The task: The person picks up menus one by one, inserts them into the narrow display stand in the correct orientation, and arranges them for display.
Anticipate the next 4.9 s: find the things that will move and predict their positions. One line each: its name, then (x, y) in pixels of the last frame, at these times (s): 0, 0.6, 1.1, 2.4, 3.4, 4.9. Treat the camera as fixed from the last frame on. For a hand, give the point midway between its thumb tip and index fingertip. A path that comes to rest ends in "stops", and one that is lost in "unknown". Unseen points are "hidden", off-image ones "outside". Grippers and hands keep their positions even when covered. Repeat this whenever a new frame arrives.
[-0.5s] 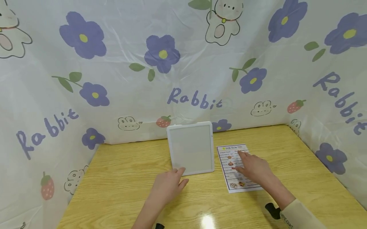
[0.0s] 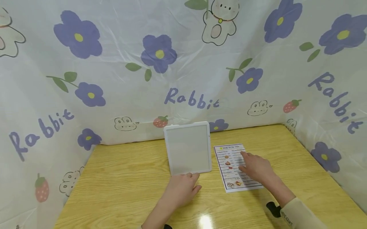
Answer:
dim sum paper menu: (237, 167) (237, 167) (237, 167) (237, 166) (237, 165) (237, 153)
left hand: (193, 182) (210, 178) (220, 181) (227, 188) (227, 187) (228, 178)
right hand: (235, 160) (240, 157) (241, 156) (237, 158) (236, 159) (242, 151)

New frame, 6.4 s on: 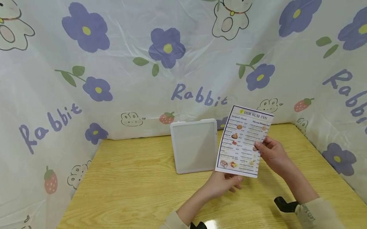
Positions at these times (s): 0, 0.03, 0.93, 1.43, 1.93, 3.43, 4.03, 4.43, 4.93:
dim sum paper menu: (244, 141) (244, 141) (235, 140) (228, 141) (226, 143) (217, 108) (216, 99) (213, 93) (208, 91)
left hand: (236, 169) (236, 168) (223, 161) (213, 159) (202, 158) (185, 128) (181, 117) (176, 109) (175, 107)
right hand: (246, 140) (246, 140) (237, 141) (223, 153) (215, 155) (212, 129) (211, 119) (208, 112) (206, 107)

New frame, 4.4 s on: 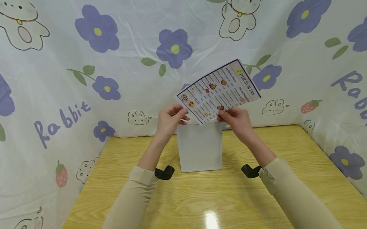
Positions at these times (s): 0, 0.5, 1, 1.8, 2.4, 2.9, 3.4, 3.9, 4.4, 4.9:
dim sum paper menu: (218, 93) (214, 91) (209, 94) (210, 93) (207, 102) (204, 103) (200, 111) (199, 114) (199, 115) (199, 119)
left hand: (182, 109) (181, 106) (179, 109) (180, 115) (177, 115) (178, 119) (179, 121) (180, 120) (180, 115) (179, 119)
right hand: (213, 112) (212, 107) (209, 106) (214, 111) (213, 115) (213, 112) (210, 117) stops

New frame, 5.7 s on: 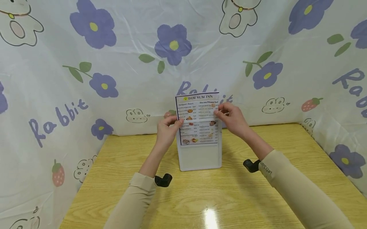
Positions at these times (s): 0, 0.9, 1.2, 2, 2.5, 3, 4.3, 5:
dim sum paper menu: (198, 120) (199, 125) (198, 126) (199, 127) (199, 130) (199, 131) (200, 135) (200, 138)

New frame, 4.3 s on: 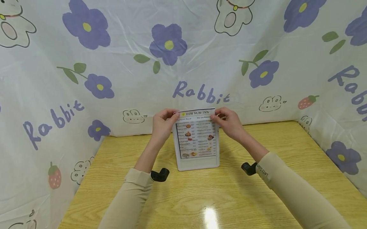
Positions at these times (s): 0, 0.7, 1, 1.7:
dim sum paper menu: (197, 134) (197, 138) (197, 139) (197, 142)

